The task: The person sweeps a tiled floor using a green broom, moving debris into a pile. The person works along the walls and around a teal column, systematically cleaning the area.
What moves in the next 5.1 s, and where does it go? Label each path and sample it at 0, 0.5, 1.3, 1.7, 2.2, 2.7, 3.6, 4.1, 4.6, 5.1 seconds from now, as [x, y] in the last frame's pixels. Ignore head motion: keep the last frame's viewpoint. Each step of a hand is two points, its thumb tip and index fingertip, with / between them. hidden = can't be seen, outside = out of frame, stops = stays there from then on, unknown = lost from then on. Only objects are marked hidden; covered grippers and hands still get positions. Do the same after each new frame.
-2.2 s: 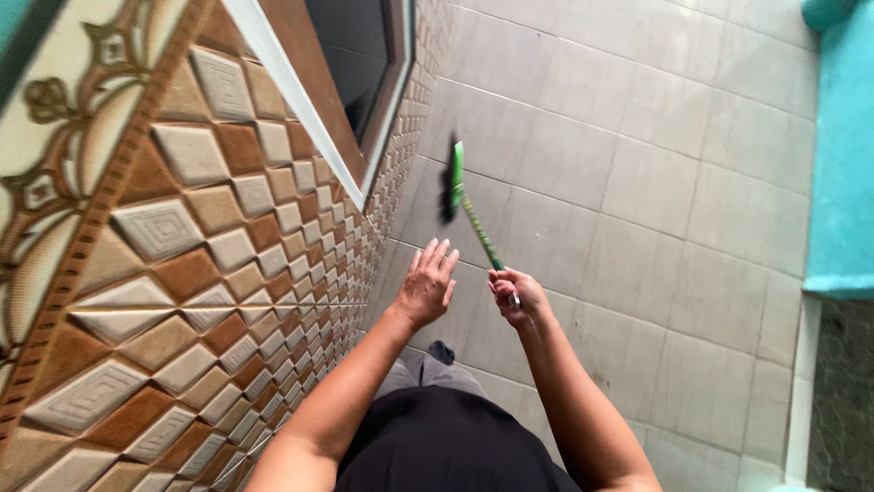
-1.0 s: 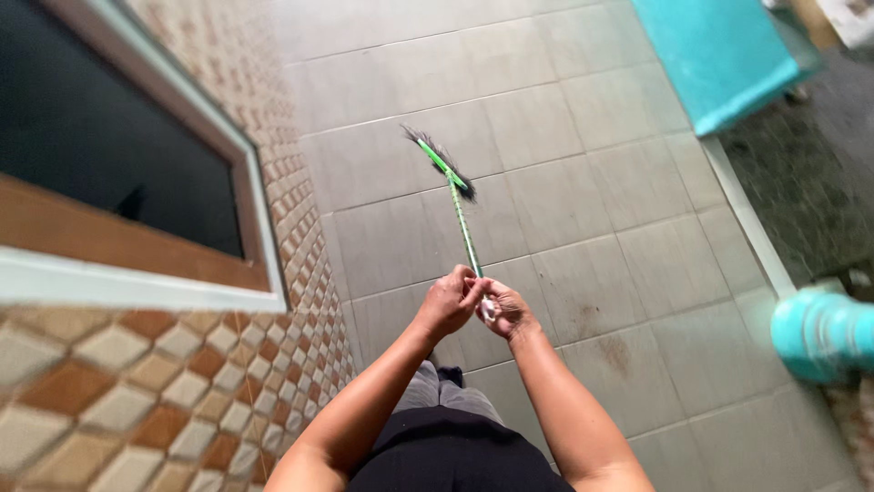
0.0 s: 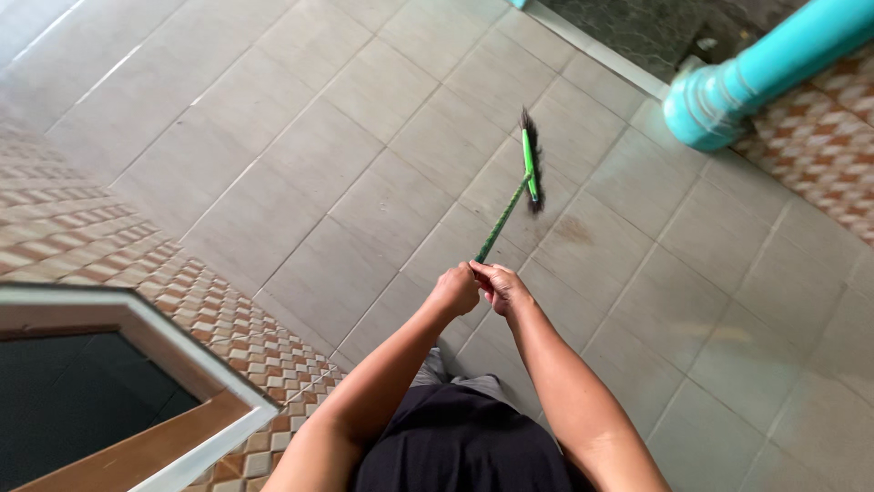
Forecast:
green broom with black bristles: [518, 197] [588, 286] [509, 215] [557, 308] [447, 231] [526, 239] [532, 215] [544, 259] [542, 165] [645, 240]
left hand: [475, 288]/[467, 279] [531, 327]/[532, 323] [467, 294]/[463, 288] [485, 326]/[497, 319] [407, 287]/[407, 283] [454, 285]/[458, 276] [465, 270]/[464, 263] [480, 270]/[480, 274] [488, 232]/[479, 230] [581, 246]/[581, 248]
right hand: [473, 260]/[478, 268] [542, 307]/[540, 317] [510, 271]/[500, 277] [599, 282]/[589, 279] [553, 281]/[544, 280] [554, 272]/[547, 270] [579, 283]/[570, 281] [601, 305]/[593, 304] [603, 273]/[594, 270] [667, 246]/[665, 246]

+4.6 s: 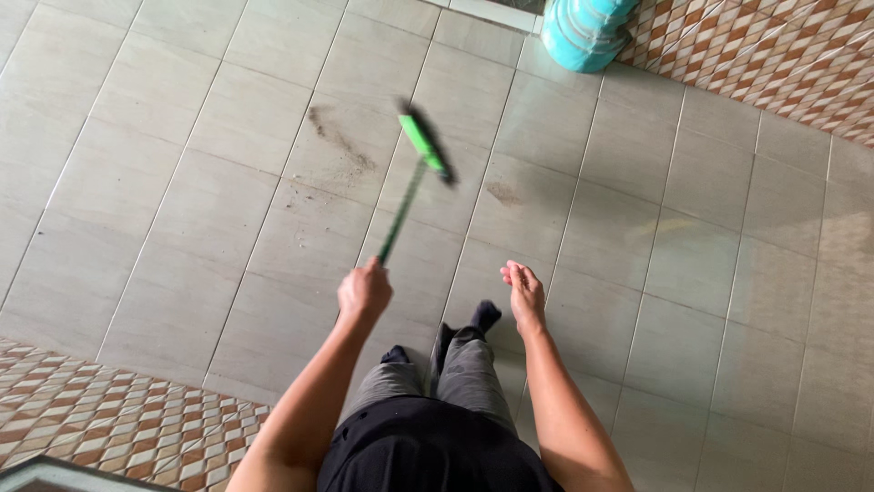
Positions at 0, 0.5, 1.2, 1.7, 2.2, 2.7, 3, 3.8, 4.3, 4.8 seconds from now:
green broom with black bristles: [415, 180] [547, 215] [491, 71] [573, 155] [438, 70] [579, 29] [555, 74] outside outside outside
left hand: [386, 271]/[377, 270] [488, 243]/[489, 243] [474, 156]/[465, 154] [533, 185]/[532, 189] [449, 136]/[443, 137] [530, 91]/[527, 90] [510, 91]/[512, 98] outside outside/[553, 0] outside
right hand: [515, 267]/[508, 263] [569, 212]/[569, 211] [575, 160]/[573, 159] [604, 163]/[601, 164] [579, 129]/[573, 130] [598, 79]/[594, 80] [585, 64]/[583, 66] outside outside outside

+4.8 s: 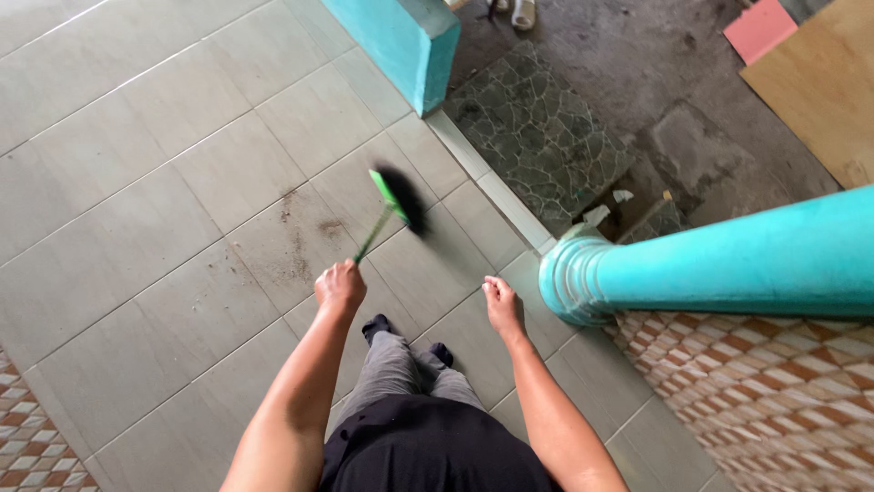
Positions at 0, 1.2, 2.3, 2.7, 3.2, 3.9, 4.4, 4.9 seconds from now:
green broom with black bristles: [384, 219] [371, 167] [366, 129] [254, 85] [304, 33] [258, 18] outside [293, 31]
left hand: [352, 274]/[351, 275] [320, 212]/[324, 214] [330, 172]/[335, 176] [258, 135]/[266, 141] [283, 97]/[289, 101] [258, 69]/[264, 74] [249, 17]/[252, 28] [280, 85]/[283, 88]
right hand: [487, 284]/[488, 280] [433, 173]/[435, 171] [398, 136]/[398, 137] [374, 109]/[375, 110] [353, 68]/[355, 69] outside outside [305, 10]/[305, 14]

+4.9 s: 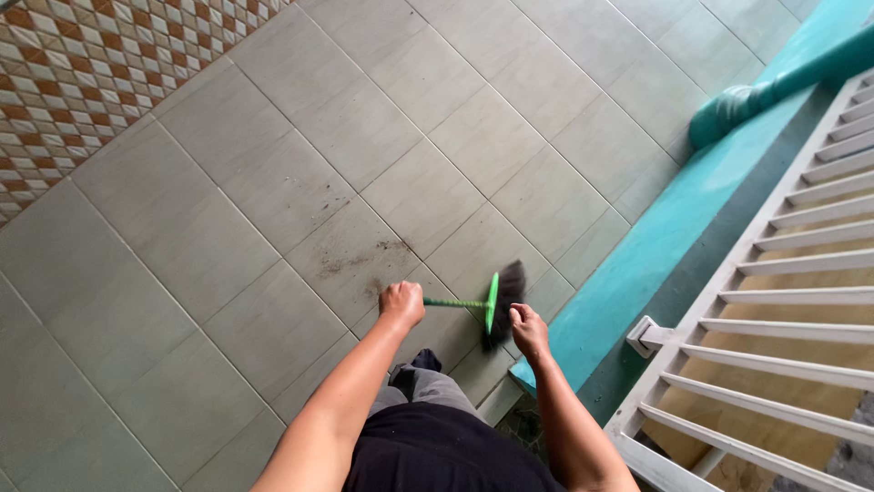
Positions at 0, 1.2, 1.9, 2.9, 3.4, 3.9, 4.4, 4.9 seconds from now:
green broom with black bristles: [475, 305] [428, 339] [386, 249] [304, 349] [304, 469] [348, 420] [414, 303] [371, 399]
left hand: [412, 301]/[413, 301] [382, 369]/[385, 367] [395, 361]/[388, 365] [353, 461]/[340, 454] [343, 480]/[324, 473] [366, 462]/[350, 455] [388, 438]/[374, 429] [385, 438]/[369, 428]
right hand: [512, 307]/[513, 302] [481, 342]/[483, 335] [464, 326]/[461, 322] [387, 394]/[391, 402] [400, 452]/[412, 452] [432, 411]/[444, 413] [471, 363]/[480, 367] [444, 385]/[441, 391]

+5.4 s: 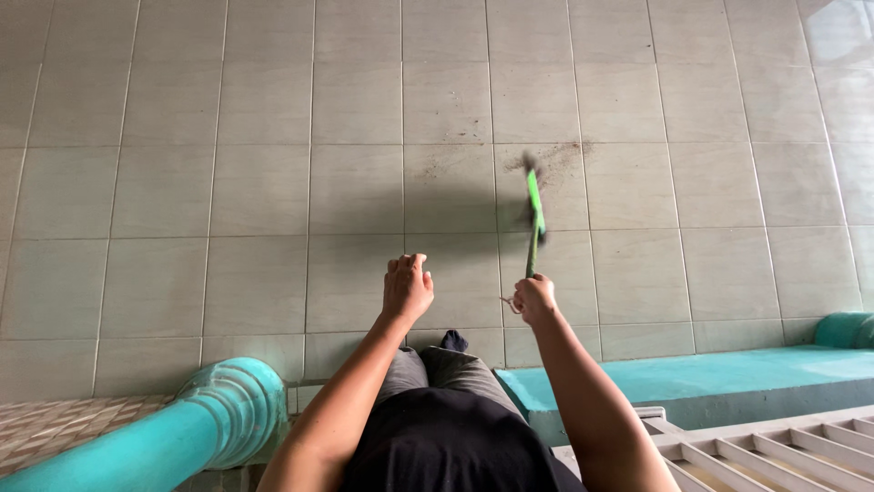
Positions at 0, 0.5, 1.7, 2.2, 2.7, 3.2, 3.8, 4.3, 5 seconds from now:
green broom with black bristles: [534, 232] [441, 238] [376, 158] [505, 99] [393, 58] [465, 77] [388, 1] outside outside
left hand: [427, 274]/[422, 258] [439, 259]/[435, 243] [404, 162]/[401, 144] [400, 120]/[398, 105] [387, 96]/[384, 80] [383, 92]/[381, 79] [374, 54]/[370, 33] [386, 6]/outside outside
right hand: [517, 284]/[520, 282] [484, 285]/[482, 283] [440, 197]/[436, 199] [495, 157]/[493, 158] [432, 117]/[430, 117] [474, 121]/[473, 121] [427, 65]/[426, 66] [459, 30]/[459, 28] outside

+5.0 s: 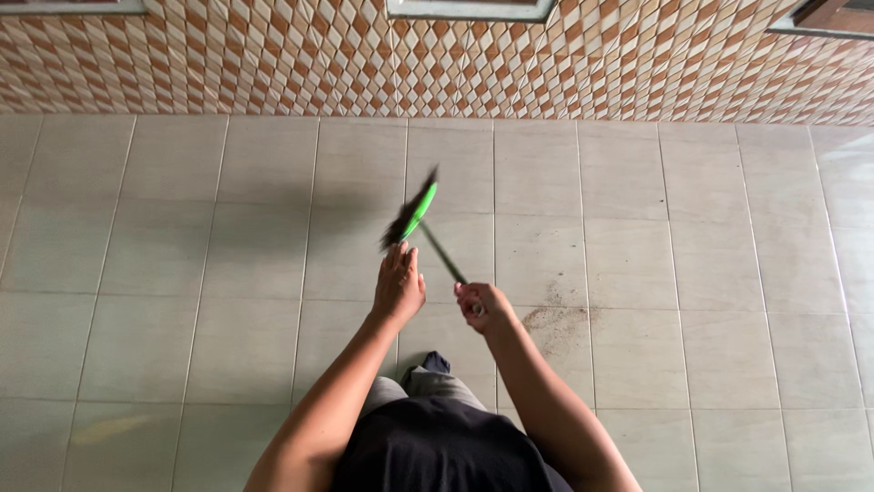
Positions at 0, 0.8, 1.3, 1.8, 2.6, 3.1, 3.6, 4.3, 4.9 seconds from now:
green broom with black bristles: [427, 234] [552, 215] [449, 165] [563, 149] [500, 120] [592, 84] [498, 57] [628, 72] [565, 63]
left hand: [419, 276]/[412, 248] [445, 242]/[443, 216] [447, 155]/[451, 129] [467, 138]/[475, 114] [484, 101]/[491, 76] [527, 69]/[533, 45] [551, 48]/[557, 22] [566, 47]/[575, 24] [596, 52]/[609, 28]
right hand: [465, 288]/[461, 286] [519, 271]/[517, 269] [476, 207]/[472, 206] [513, 188]/[518, 187] [519, 161]/[514, 160] [550, 133]/[550, 132] [525, 101]/[527, 100] [587, 100]/[586, 102] [582, 126]/[574, 124]

